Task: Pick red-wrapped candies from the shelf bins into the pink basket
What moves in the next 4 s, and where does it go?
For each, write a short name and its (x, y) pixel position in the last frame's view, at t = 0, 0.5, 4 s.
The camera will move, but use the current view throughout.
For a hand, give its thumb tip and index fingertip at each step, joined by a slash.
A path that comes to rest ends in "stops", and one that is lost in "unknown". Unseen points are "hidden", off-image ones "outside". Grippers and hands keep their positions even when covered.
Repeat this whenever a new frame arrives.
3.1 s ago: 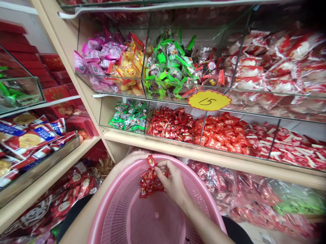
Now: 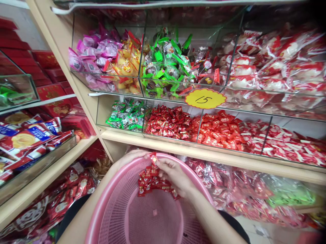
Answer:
red-wrapped candy: (154, 159) (168, 174) hidden
right hand: (158, 162)/(157, 164) (169, 172)/(170, 176) (184, 132)/(179, 127)

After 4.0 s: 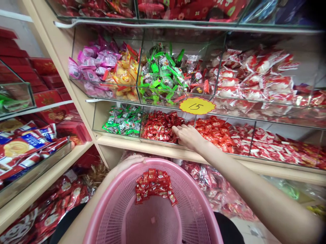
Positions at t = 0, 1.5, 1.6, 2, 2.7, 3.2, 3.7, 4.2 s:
pink plastic basket: hidden (151, 213) (151, 213) (150, 215) (150, 215) (152, 218) stops
red-wrapped candy: hidden (155, 176) (154, 173) (146, 162) (147, 165) (139, 216) (149, 212) (168, 208)
right hand: (180, 137)/(175, 132) (156, 183)/(155, 174) (156, 178)/(154, 170) (143, 167)/(146, 161) (150, 165)/(153, 167) (143, 217)/(147, 217) (152, 215)/(157, 215) (172, 211)/(177, 208)

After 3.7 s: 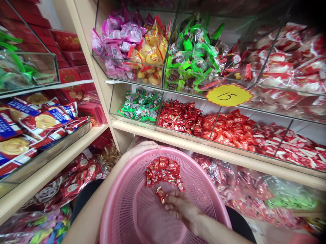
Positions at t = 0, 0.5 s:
red-wrapped candy: (161, 195) (178, 194)
right hand: (164, 197)/(168, 198) (181, 197)/(186, 195)

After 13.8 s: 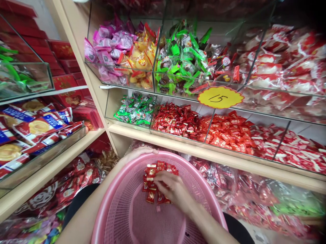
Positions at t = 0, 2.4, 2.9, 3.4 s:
red-wrapped candy: (151, 171) (139, 185) stops
right hand: (157, 183)/(152, 184) (170, 137)/(169, 138) (171, 131)/(176, 133) (180, 138)/(182, 141)

